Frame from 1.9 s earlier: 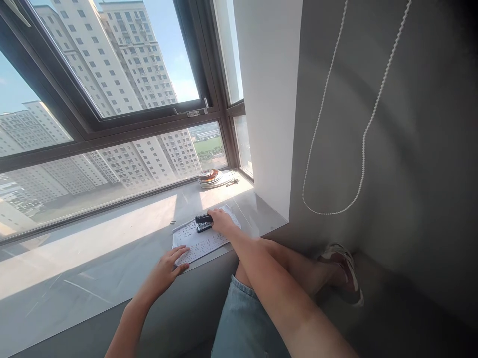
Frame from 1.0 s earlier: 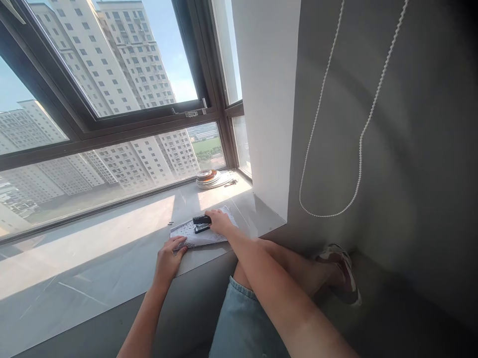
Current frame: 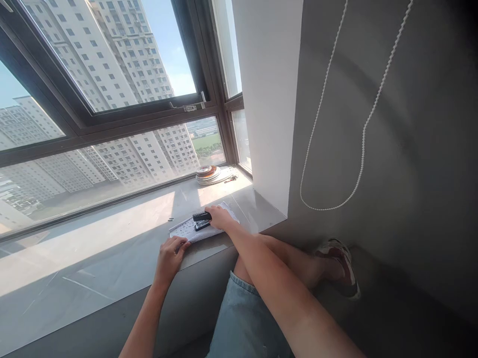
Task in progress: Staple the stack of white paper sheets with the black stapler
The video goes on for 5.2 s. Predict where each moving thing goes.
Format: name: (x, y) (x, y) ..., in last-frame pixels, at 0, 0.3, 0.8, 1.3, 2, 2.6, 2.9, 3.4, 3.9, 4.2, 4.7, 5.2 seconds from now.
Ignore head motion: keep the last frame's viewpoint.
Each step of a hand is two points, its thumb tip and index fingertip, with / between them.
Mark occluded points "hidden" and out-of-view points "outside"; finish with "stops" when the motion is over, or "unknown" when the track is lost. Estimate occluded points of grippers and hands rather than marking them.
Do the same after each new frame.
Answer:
black stapler: (202, 220) (202, 220) (203, 219) (203, 220) (206, 219) (204, 220) (202, 218) (187, 221) (186, 224) (187, 224) (200, 215) (197, 220)
left hand: (189, 242)/(188, 244) (186, 242)/(188, 244) (175, 226)/(179, 225) (195, 231)/(193, 225) (199, 231)/(191, 222) (192, 230)/(187, 222) (189, 229)/(181, 221) (183, 228)/(174, 225) (181, 226)/(176, 224) (180, 224)/(178, 224) (189, 226)/(190, 231) (193, 228)/(192, 234)
right hand: (211, 221)/(206, 215) (211, 221)/(206, 215) (211, 221)/(207, 216) (208, 223)/(206, 214) (219, 207)/(218, 210) (204, 221)/(205, 217) (206, 220)/(204, 215) (194, 219)/(188, 220) (189, 224)/(185, 226) (189, 225)/(186, 228) (204, 218)/(205, 214) (192, 225)/(190, 221)

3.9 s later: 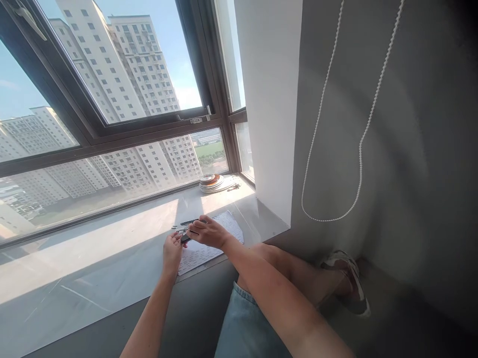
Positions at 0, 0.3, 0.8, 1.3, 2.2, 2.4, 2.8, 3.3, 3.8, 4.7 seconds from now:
black stapler: (190, 232) (191, 232) (204, 224) (201, 228) (205, 228) (205, 228) (205, 228) (202, 229) stops
small strip of staples: hidden hidden hidden hidden (224, 208) (238, 207) (239, 201) stops
left hand: (185, 234)/(180, 232) (184, 232)/(181, 232) (193, 234)/(193, 239) (196, 236)/(195, 242) (193, 234)/(194, 239) (194, 235)/(195, 240) (185, 233)/(188, 237) (172, 236)/(177, 227) (171, 236)/(176, 230) (171, 236)/(172, 239)
right hand: (193, 232)/(189, 234) (193, 233)/(189, 236) (208, 226)/(208, 222) (196, 233)/(194, 229) (227, 209)/(222, 207) (243, 210)/(239, 205) (242, 212)/(240, 210) (211, 221)/(206, 222) (205, 231)/(201, 224) (208, 231)/(202, 224)

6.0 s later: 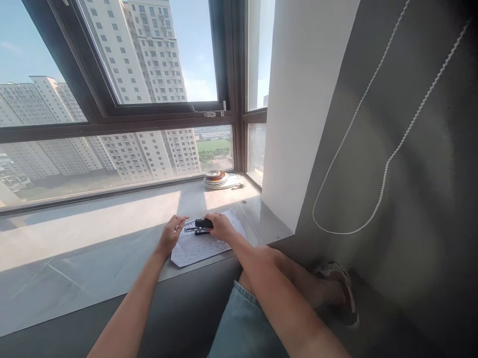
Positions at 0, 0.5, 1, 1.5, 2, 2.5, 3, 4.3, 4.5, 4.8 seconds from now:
black stapler: (205, 226) (204, 227) (204, 228) (204, 227) (204, 226) (207, 221) (201, 230) (242, 213) (235, 215) (230, 219)
left hand: (184, 222)/(190, 219) (193, 231)/(194, 227) (193, 232)/(194, 228) (193, 232)/(193, 229) (192, 232)/(191, 230) (191, 230)/(191, 228) (192, 235)/(189, 228) (195, 231)/(195, 229) stops
right hand: (208, 230)/(204, 222) (208, 231)/(205, 224) (208, 231)/(206, 225) (208, 231)/(206, 225) (209, 230)/(205, 224) (210, 226)/(206, 217) (203, 236)/(198, 226) (244, 217)/(240, 211) (237, 221)/(232, 215) (224, 215)/(226, 221)

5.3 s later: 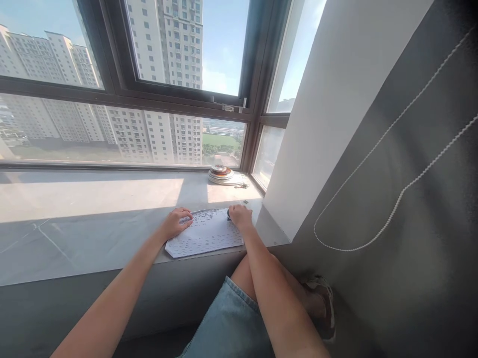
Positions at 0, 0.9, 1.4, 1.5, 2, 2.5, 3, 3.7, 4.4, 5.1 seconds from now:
black stapler: (234, 214) (232, 214) (233, 215) (232, 215) (240, 217) (234, 211) (239, 200) (212, 216) (212, 216) (232, 217)
stack of white paper sheets: (208, 232) (207, 232) (207, 232) (206, 233) (204, 232) (207, 231) (207, 232) (208, 233) (208, 233) (226, 231)
right hand: (233, 207)/(230, 216) (232, 207)/(229, 217) (231, 208)/(229, 218) (231, 207)/(228, 218) (227, 209)/(227, 215) (231, 203)/(233, 211) (238, 204)/(239, 202) (210, 221)/(211, 216) (210, 222)/(211, 217) (230, 220)/(229, 214)

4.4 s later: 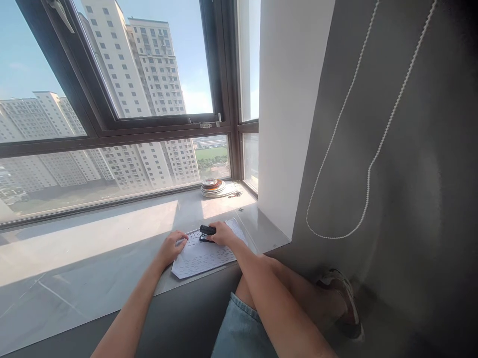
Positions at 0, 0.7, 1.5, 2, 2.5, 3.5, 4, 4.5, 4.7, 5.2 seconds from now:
black stapler: (208, 233) (229, 229) (219, 232) (219, 232) (219, 232) (207, 232) (207, 234) (207, 234) (204, 233) (188, 233)
stack of white paper sheets: (207, 251) (224, 244) (214, 247) (143, 283) (198, 253) (206, 245) (205, 247) (209, 247) stops
left hand: (186, 240)/(189, 241) (185, 238)/(187, 240) (120, 267)/(116, 261) (89, 278)/(100, 271) (99, 275)/(105, 271) (183, 244)/(187, 234) (180, 238)/(185, 232) unknown
right hand: (207, 239)/(208, 234) (227, 233)/(225, 227) (219, 221)/(218, 216) (160, 244)/(160, 236) (211, 225)/(209, 219) (211, 239)/(208, 228) (216, 222)/(213, 229) (217, 223)/(215, 227) (207, 229)/(208, 231) (197, 234)/(192, 232)

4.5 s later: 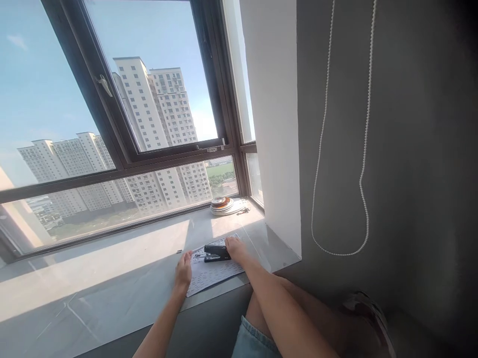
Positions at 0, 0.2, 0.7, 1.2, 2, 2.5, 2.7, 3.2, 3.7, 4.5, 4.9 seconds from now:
black stapler: (217, 253) (214, 251) (199, 252) (207, 246) (216, 253) (216, 253) (216, 253) (216, 253) (216, 253) (208, 256) (207, 256)
right hand: (226, 241)/(224, 246) (217, 248)/(218, 249) (206, 253)/(202, 251) (211, 251)/(210, 248) (198, 268)/(194, 262) (200, 263)/(194, 261) (203, 257)/(196, 257) (256, 231)/(251, 228) (253, 234)/(251, 232) (209, 261)/(207, 252) (210, 261)/(207, 253)

